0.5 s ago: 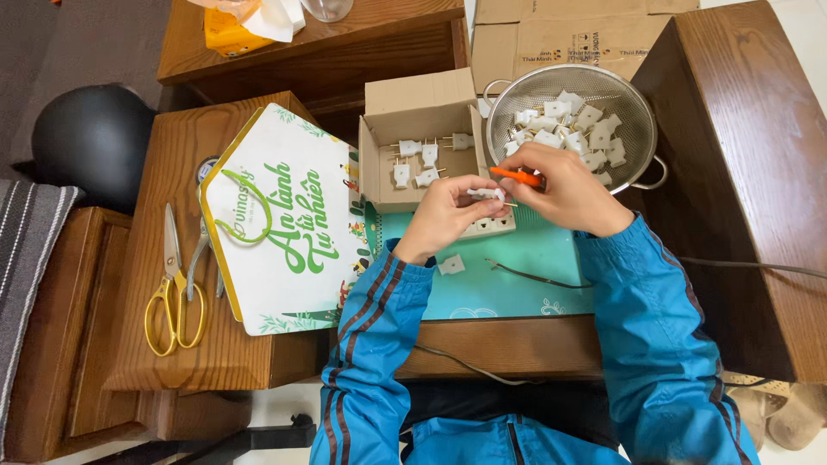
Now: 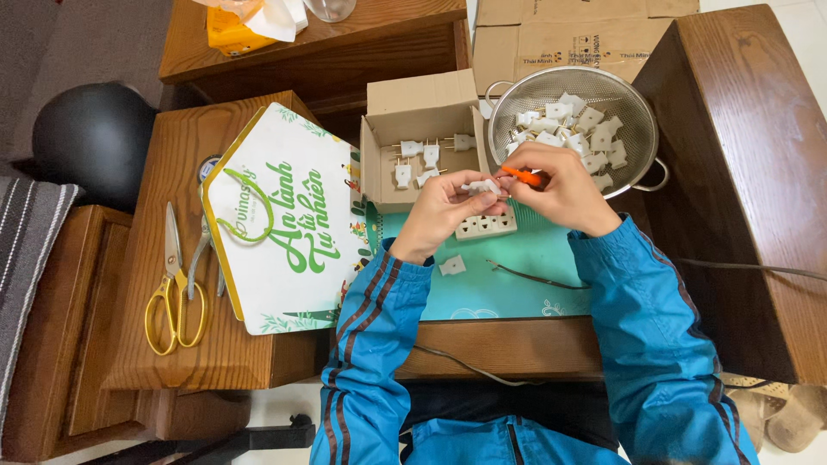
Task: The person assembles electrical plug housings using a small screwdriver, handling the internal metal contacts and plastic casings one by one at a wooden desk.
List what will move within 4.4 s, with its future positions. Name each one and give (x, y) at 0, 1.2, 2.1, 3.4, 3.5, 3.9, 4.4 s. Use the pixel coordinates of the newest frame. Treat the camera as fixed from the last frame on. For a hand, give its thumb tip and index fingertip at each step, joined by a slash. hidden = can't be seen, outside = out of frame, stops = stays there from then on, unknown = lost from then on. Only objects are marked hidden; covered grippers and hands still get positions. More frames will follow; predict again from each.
white plug body with brass pins: (482, 189) (482, 182) (475, 179) (474, 177) (473, 177) (470, 175) (453, 167)
small orange screwdriver: (521, 176) (547, 158) (543, 165) (525, 168) (523, 167) (524, 161) (511, 172)
left hand: (498, 197)/(501, 183) (501, 192)/(497, 166) (497, 185)/(493, 162) (489, 184)/(491, 160) (489, 182)/(489, 159) (486, 175)/(488, 158) (468, 162)/(467, 145)
right hand: (503, 181)/(496, 179) (520, 164)/(517, 160) (500, 169)/(504, 159) (506, 172)/(502, 166) (502, 171)/(499, 164) (500, 173)/(499, 164) (490, 179)/(491, 166)

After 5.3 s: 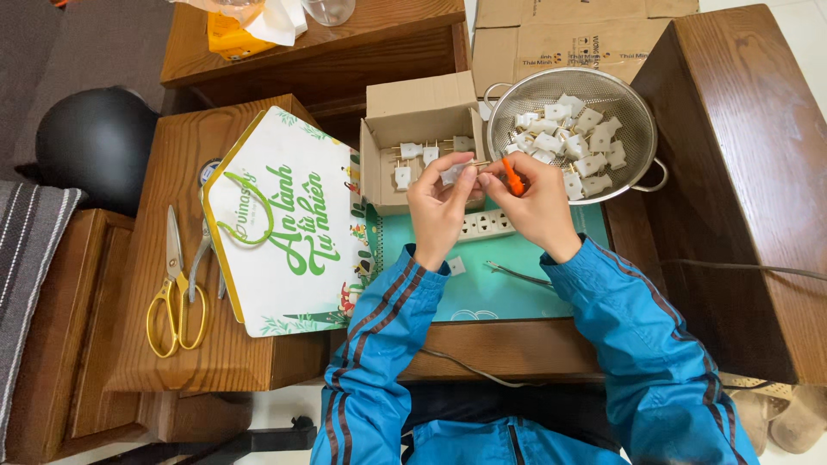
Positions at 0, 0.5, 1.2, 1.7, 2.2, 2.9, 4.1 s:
white plug body with brass pins: (455, 172) (455, 172) (461, 176) (461, 174) (414, 156) (413, 155) (427, 159)
left hand: (472, 168)/(471, 152) (470, 169)/(469, 152) (479, 173)/(479, 157) (479, 172)/(478, 155) (424, 152)/(422, 138) (421, 151)/(419, 137) (437, 154)/(437, 141)
right hand: (484, 176)/(487, 173) (483, 177)/(484, 172) (495, 168)/(495, 168) (492, 168)/(492, 167) (521, 179)/(518, 183) (509, 236)/(506, 248) (461, 269)/(455, 256)

